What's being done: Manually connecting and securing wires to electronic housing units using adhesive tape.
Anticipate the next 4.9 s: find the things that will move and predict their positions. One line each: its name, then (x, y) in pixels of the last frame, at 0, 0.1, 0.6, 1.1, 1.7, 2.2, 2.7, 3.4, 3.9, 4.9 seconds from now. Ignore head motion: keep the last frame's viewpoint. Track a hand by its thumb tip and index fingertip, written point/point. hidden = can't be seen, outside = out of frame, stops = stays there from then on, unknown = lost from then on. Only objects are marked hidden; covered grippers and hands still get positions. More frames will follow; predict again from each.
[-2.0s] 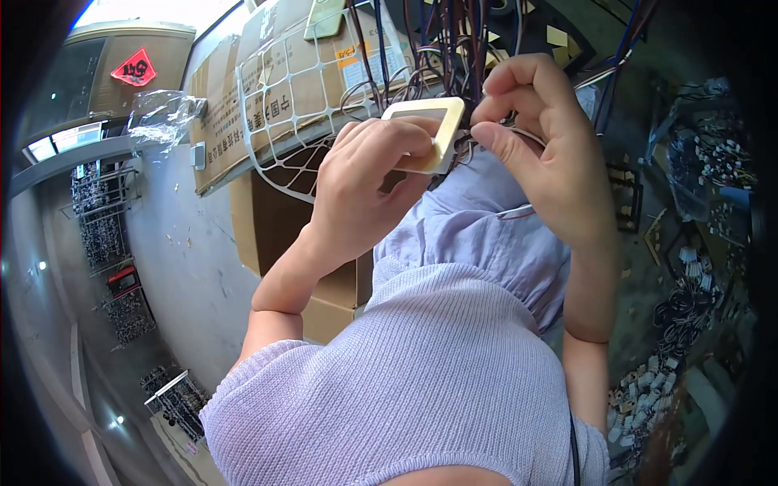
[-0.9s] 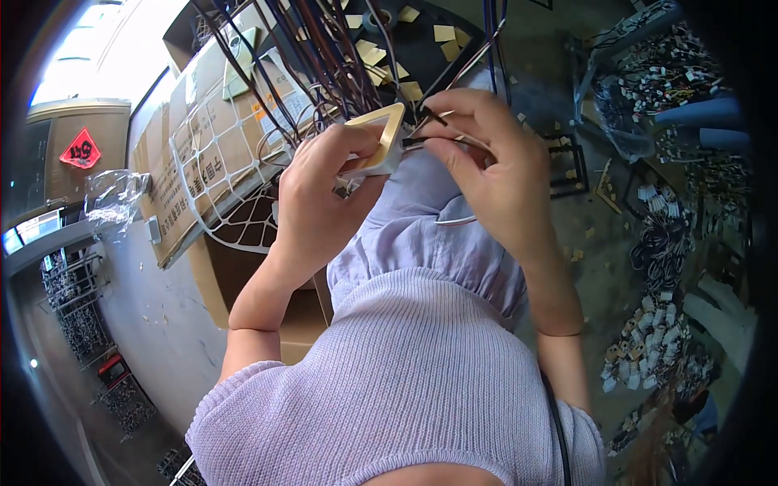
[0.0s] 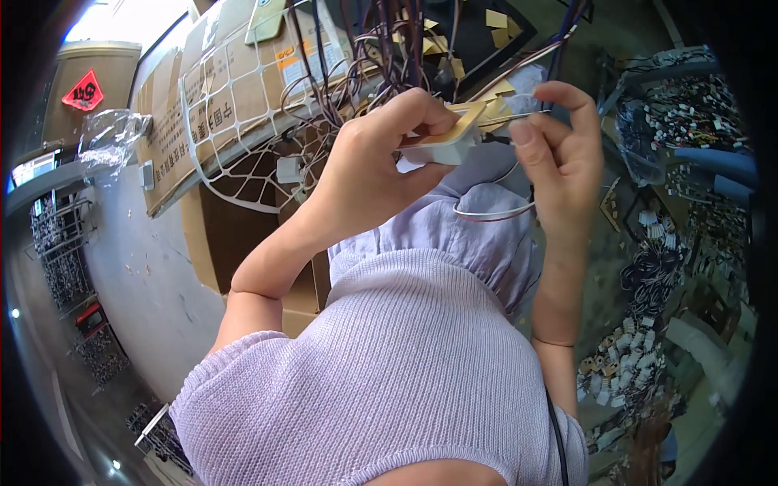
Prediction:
white plastic housing with yellow rim: (450, 135) (447, 139) (463, 128) (451, 142) (437, 158) (455, 166) (468, 160) (457, 136) (482, 111) (469, 117)
white and brown wire with black connector: (523, 136) (520, 144) (485, 209) (482, 222) (526, 167) (548, 175) (514, 204) (532, 192) (543, 185) (504, 152)
left hand: (448, 167)/(445, 134) (447, 169)/(442, 134) (452, 174)/(456, 137) (459, 191)/(455, 171) (460, 184)/(449, 134) (473, 194)/(465, 142) (464, 187)/(466, 154) (452, 130)/(450, 121) (471, 111)/(471, 100) (463, 119)/(472, 112)
right hand: (515, 123)/(535, 95) (511, 128)/(537, 96) (506, 152)/(547, 118) (492, 160)/(523, 118) (500, 162)/(542, 136) (518, 167)/(563, 149) (508, 172)/(537, 154) (491, 137)/(522, 126) (564, 153)/(574, 161) (574, 181)/(576, 183)

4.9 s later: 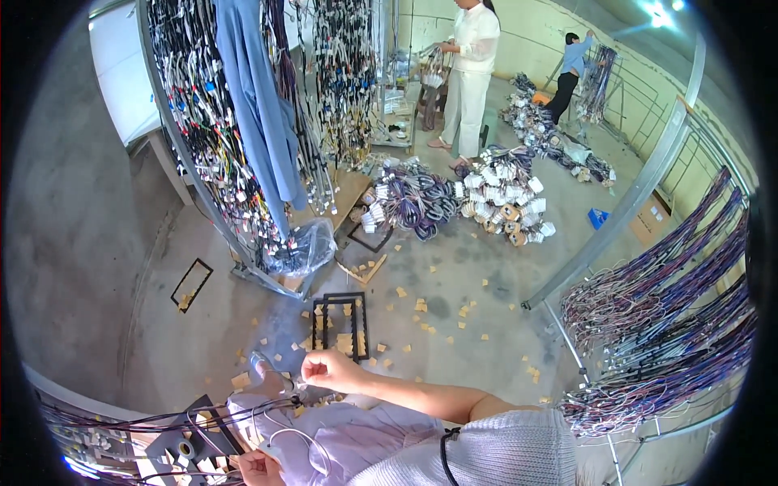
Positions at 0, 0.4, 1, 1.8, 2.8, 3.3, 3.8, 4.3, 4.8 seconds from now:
white plastic housing with yellow rim: (270, 454) (267, 453) (270, 453) hidden (326, 454) (319, 467) (306, 465) (320, 472) (305, 458)
white and brown wire with black connector: (295, 431) (295, 432) (299, 431) hidden (299, 471) outside (288, 450) (288, 427) (312, 400)
left hand: (273, 457)/(265, 455) (266, 456)/(260, 458) (266, 456)/(259, 454) (266, 433)/(260, 436) (303, 485)/(303, 478) outside (329, 482)/(324, 474) (326, 484)/(335, 479) (302, 481)/(305, 479)
right hand: (308, 379)/(309, 377) (307, 380)/(314, 379) (331, 364)/(327, 365) (294, 454)/(240, 402) (311, 432)/(296, 424) (343, 461)/(334, 462) (310, 468)/(283, 442) (317, 458)/(315, 452) (309, 385)/(307, 383)

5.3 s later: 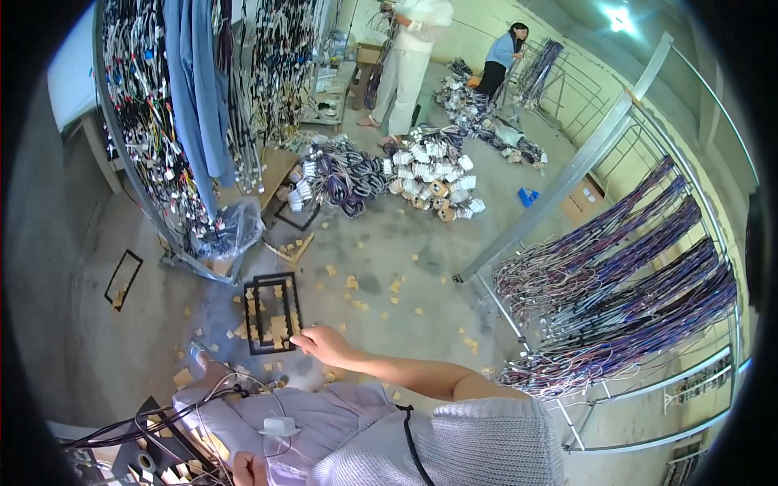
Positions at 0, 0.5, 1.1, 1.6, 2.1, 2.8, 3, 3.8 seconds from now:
white plastic housing with yellow rim: (280, 426) (280, 426) (280, 426) (272, 413) (264, 397) (250, 436) (251, 441) (249, 419)
white and brown wire with black connector: (275, 396) (275, 396) (275, 396) (230, 397) (236, 396) (237, 426) (232, 432) (236, 439)
left hand: (252, 459)/(253, 458) (255, 461)/(258, 455) (230, 447)/(233, 439) (224, 410)/(221, 399) (227, 412)/(228, 398) (194, 462)/(230, 406) (198, 476)/(221, 414) (233, 471)/(240, 429)
right hand: (295, 342)/(306, 348) (301, 347)/(305, 346) (306, 354)/(299, 341) (235, 402)/(240, 395) (239, 390)/(246, 389) (240, 441)/(240, 434) (236, 445)/(234, 435) (232, 419)/(226, 415)

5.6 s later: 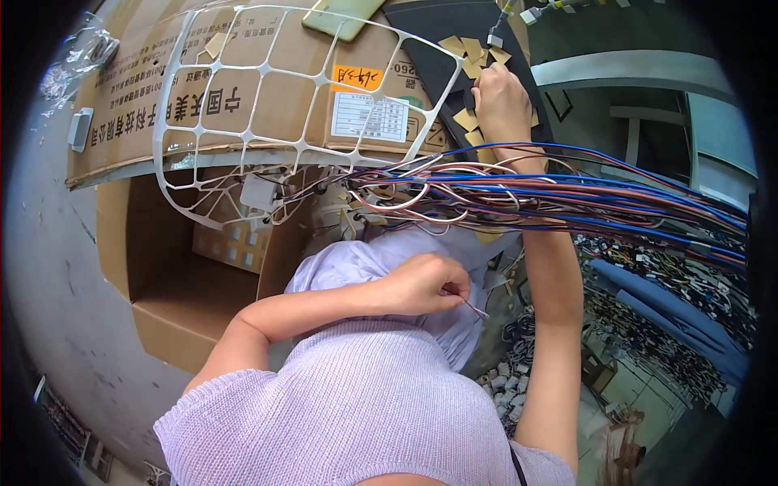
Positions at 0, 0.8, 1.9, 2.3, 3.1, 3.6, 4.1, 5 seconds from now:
white plastic housing with yellow rim: hidden hidden hidden hidden (520, 376) (466, 285) (425, 280) (413, 313)
white and brown wire with black connector: (477, 309) hidden (487, 304) (478, 298) (507, 374) (438, 365) (454, 297) (455, 291)
black adhesive tape patch: hidden hidden (492, 306) (498, 305) (516, 383) (359, 450) (331, 394) hidden
left hand: (457, 301)/(460, 294) (458, 289)/(458, 287) (487, 308)/(482, 302) (499, 306)/(498, 282) (503, 378)/(496, 363) (496, 307)/(479, 294) (429, 303)/(441, 259) (413, 327)/(424, 290)
right hand: (477, 89)/(484, 89) (591, 164)/(601, 153) (496, 301)/(518, 287) (500, 311)/(511, 305) (518, 385)/(526, 384) (364, 448)/(375, 451) (447, 314)/(459, 295) (476, 307)/(485, 309)

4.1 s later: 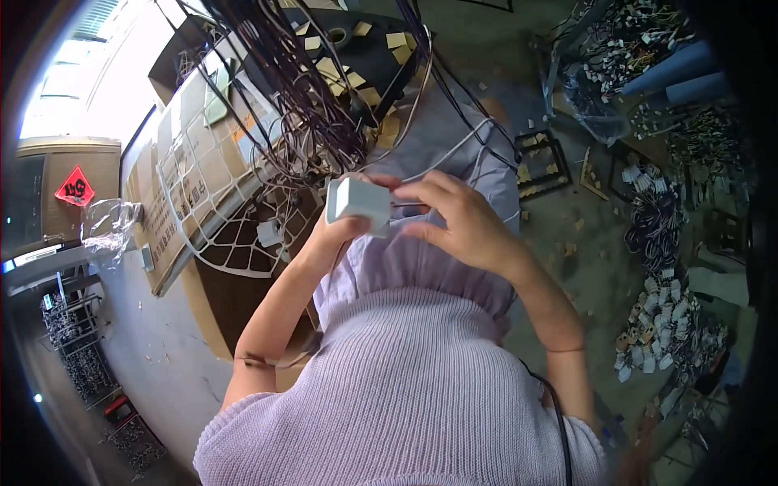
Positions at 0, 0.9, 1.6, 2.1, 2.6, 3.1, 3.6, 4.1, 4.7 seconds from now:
white plastic housing with yellow rim: (359, 205) (377, 243) (329, 186) (371, 197) (416, 208) (402, 258) (407, 261) (395, 160) (421, 155)
white and brown wire with black connector: (407, 204) (396, 197) (423, 123) (417, 126) (455, 178) (430, 238) (435, 237) (396, 168) (425, 180)
left hand: (367, 222)/(377, 181) (374, 254)/(397, 220) (338, 184)/(334, 145) (375, 192)/(376, 173) (411, 212)/(426, 182) (406, 267)/(431, 245) (425, 270)/(430, 273) (406, 142)/(412, 133) (430, 133)/(438, 136)
right hand: (411, 225)/(406, 199) (426, 197)/(438, 193) (414, 155)/(422, 115) (412, 185)/(419, 180) (461, 190)/(453, 165) (433, 252)/(435, 233) (431, 233)/(437, 224) (445, 204)/(463, 187) (419, 219)/(416, 213)

